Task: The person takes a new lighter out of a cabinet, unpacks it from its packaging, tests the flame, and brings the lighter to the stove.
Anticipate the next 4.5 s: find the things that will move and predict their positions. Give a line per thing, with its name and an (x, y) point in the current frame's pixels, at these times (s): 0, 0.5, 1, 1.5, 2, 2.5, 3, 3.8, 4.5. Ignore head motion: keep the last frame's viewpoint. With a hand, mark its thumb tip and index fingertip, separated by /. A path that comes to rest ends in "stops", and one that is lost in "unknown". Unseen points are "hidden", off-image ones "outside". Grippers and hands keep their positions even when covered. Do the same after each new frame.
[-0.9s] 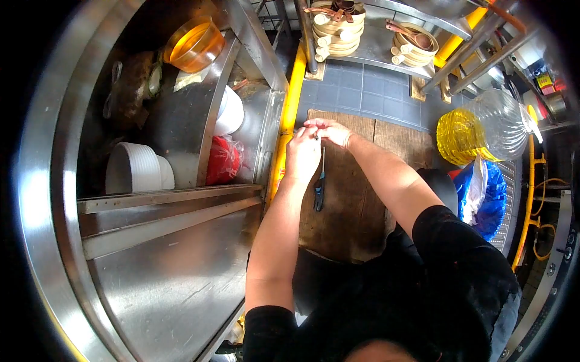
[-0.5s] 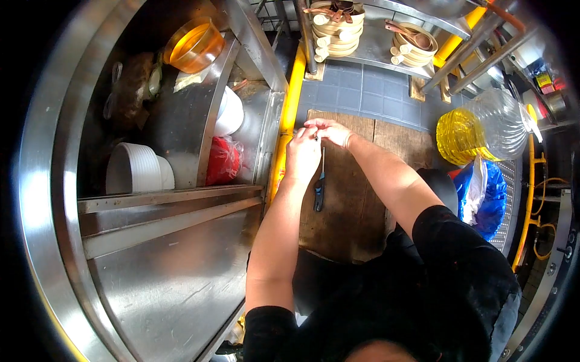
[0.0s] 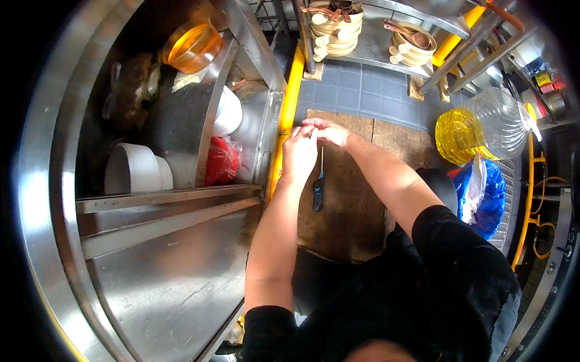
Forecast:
pink and blue long-neck lighter: (314, 132) (303, 125) (384, 118) (380, 114) (401, 189) hidden hidden hidden hidden
black and blue long-neck lighter: (320, 182) (320, 182) (322, 177) (326, 186) (337, 263) hidden hidden hidden hidden
left hand: (315, 131)/(314, 129) (281, 118)/(287, 119) (330, 189)/(317, 182) (335, 193)/(325, 193) (347, 286)/(327, 275) unknown
right hand: (308, 132)/(300, 125) (320, 135)/(327, 135) (394, 138)/(384, 135) (389, 129)/(380, 136) (426, 240)/(429, 188) unknown

